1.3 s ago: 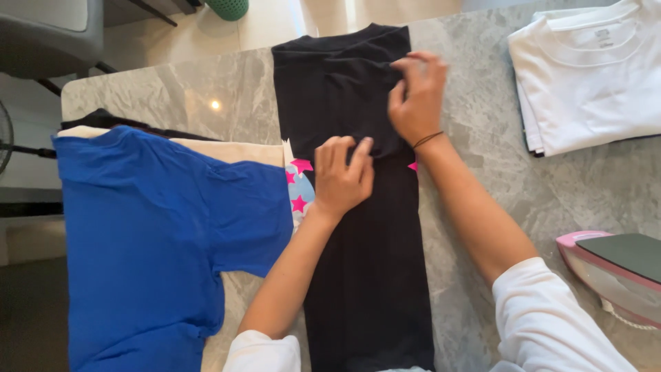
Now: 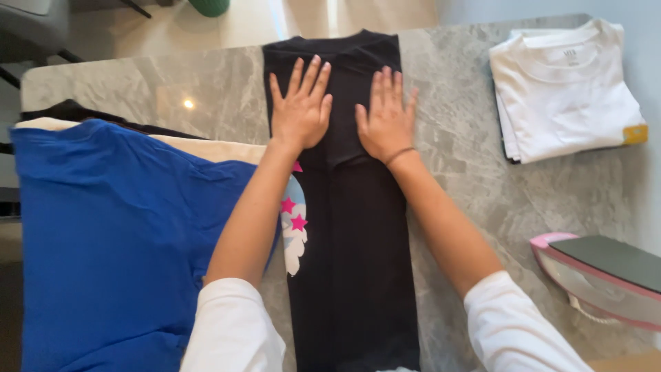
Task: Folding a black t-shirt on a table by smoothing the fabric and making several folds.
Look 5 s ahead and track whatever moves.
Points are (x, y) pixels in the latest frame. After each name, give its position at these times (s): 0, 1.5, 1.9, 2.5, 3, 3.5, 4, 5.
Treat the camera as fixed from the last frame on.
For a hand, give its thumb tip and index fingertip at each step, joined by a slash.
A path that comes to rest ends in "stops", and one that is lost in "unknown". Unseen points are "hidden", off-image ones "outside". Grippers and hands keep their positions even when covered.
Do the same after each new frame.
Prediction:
left hand: (331, 98)/(328, 64) (331, 94)/(325, 61) (331, 94)/(321, 61) (328, 95)/(319, 62) (322, 96)/(325, 61) (319, 97)/(320, 63) (319, 95)/(319, 61) (320, 155)/(311, 125)
right hand: (358, 107)/(378, 73) (331, 118)/(340, 82) (375, 107)/(393, 74) (348, 103)/(363, 65) (342, 117)/(355, 78) (355, 121)/(375, 84) (358, 121)/(381, 87) (360, 134)/(375, 94)

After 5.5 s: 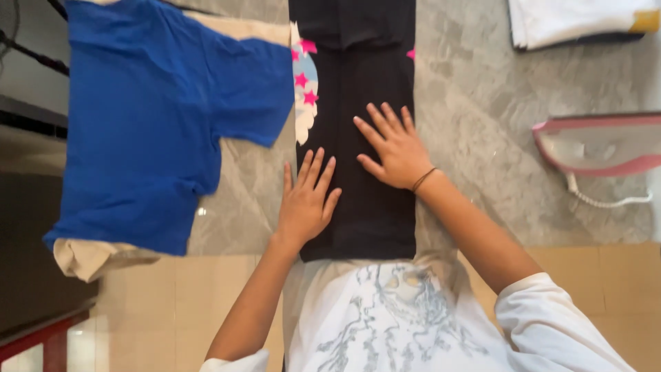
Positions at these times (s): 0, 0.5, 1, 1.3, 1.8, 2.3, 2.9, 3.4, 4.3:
black t-shirt with graphic print: (355, 98) (355, 98) (360, 108) (357, 96) (357, 76) (357, 75) (365, 120) (363, 100) (360, 92)
left hand: (340, 189)/(335, 158) (301, 240)/(320, 212) (312, 250)/(321, 238) (292, 195)/(298, 214) (292, 51)/(287, 78) (304, 152)/(279, 119) (311, 199)/(290, 171) (308, 117)/(305, 115) (353, 134)/(337, 105)
right hand: (358, 158)/(355, 120) (404, 241)/(383, 223) (413, 248)/(398, 239) (425, 190)/(412, 187) (410, 50)/(407, 62) (411, 147)/(422, 113) (430, 179)/(436, 174) (421, 108)/(424, 106) (377, 125)/(384, 89)

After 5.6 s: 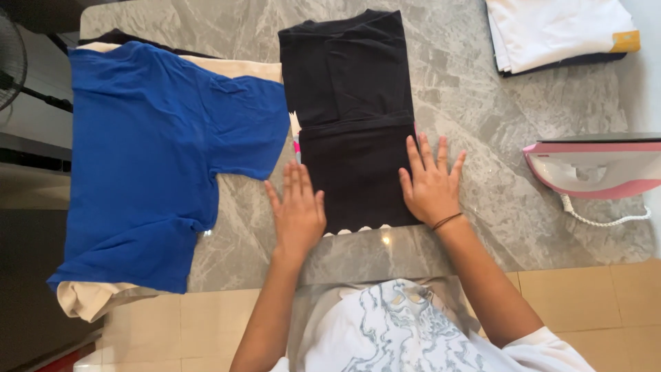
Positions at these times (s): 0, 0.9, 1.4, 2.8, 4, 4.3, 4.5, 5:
left hand: (323, 193)/(304, 166) (346, 184)/(341, 153) (322, 180)/(309, 150) (360, 192)/(357, 161) (354, 190)/(346, 159) (359, 197)/(348, 166) (340, 198)/(324, 167) (358, 170)/(349, 138)
right hand: (400, 173)/(408, 139) (361, 176)/(362, 141) (392, 166)/(406, 132) (358, 189)/(355, 155) (369, 184)/(367, 151) (371, 186)/(368, 153) (394, 179)/(398, 145) (363, 163)/(363, 129)

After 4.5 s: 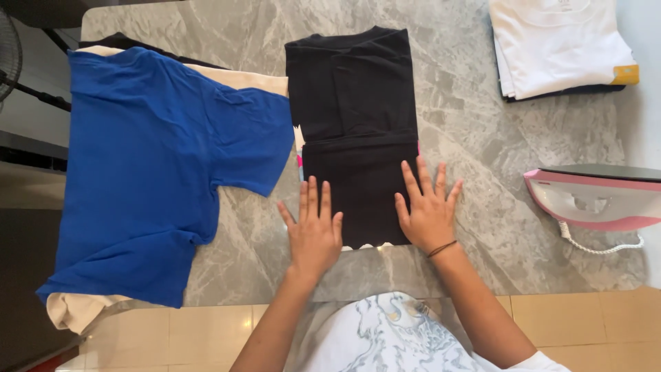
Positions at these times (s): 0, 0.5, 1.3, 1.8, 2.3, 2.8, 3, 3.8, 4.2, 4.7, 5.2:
black t-shirt with graphic print: (356, 137) (356, 137) (356, 137) (356, 137) (356, 137) (356, 137) (356, 137) (356, 137) (356, 137) (361, 150) (361, 198)
left hand: (342, 214)/(327, 182) (361, 186)/(353, 155) (349, 194)/(332, 163) (364, 217)/(363, 186) (345, 224)/(319, 189) (363, 190)/(350, 154) (340, 182)/(316, 151) (370, 225)/(362, 190) (346, 252)/(329, 202) (317, 250)/(320, 236) (303, 308)/(300, 318)
right hand: (396, 197)/(402, 164) (366, 180)/(368, 146) (374, 186)/(380, 151) (364, 206)/(361, 173) (394, 201)/(400, 167) (387, 171)/(387, 139) (394, 171)/(403, 136) (367, 217)/(366, 179) (401, 229)/(400, 192) (421, 234)/(415, 222) (444, 303)/(433, 305)

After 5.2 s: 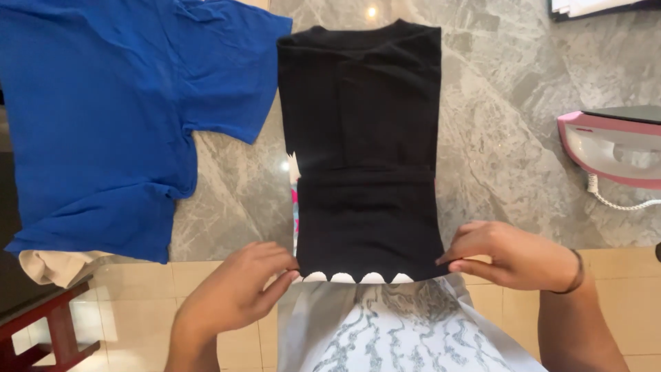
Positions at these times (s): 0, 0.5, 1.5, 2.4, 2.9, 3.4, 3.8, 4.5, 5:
black t-shirt with graphic print: (362, 155) (362, 110) (368, 135) stops
left hand: (296, 274)/(293, 283) (278, 60)/(284, 65) (319, 65)/(304, 43) (341, 133)/(323, 94) (334, 150)/(324, 130) (322, 126)/(309, 89) (366, 123)/(360, 83) (367, 166)/(367, 128) (342, 173)/(332, 137)
right hand: (452, 270)/(438, 268) (432, 38)/(446, 62) (342, 103)/(347, 59) (381, 113)/(386, 72) (379, 135)/(389, 101) (369, 134)/(372, 98) (364, 116)/(370, 73) (362, 162)/(366, 120) (397, 158)/(419, 119)

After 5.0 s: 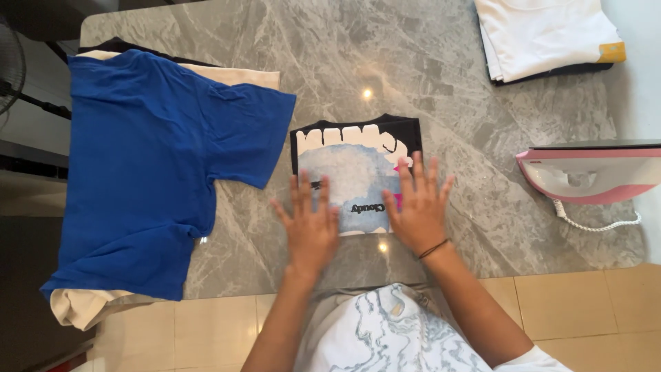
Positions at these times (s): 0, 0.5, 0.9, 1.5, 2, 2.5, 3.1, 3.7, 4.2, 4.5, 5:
left hand: (337, 206)/(328, 177) (311, 212)/(303, 183) (346, 161)/(340, 133) (343, 153)/(343, 123) (313, 151)/(301, 125) (315, 152)/(305, 126) (333, 196)/(322, 167) (345, 200)/(341, 171) (332, 199)/(326, 169) (314, 199)/(304, 171) (352, 171)/(348, 145)
right hand: (385, 193)/(399, 160) (403, 187)/(418, 152) (353, 167)/(354, 133) (358, 144)/(362, 110) (388, 140)/(402, 108) (389, 144)/(400, 112) (385, 189)/(386, 157) (357, 205)/(352, 173) (384, 191)/(400, 156) (388, 190)/(393, 157) (354, 171)/(352, 137)

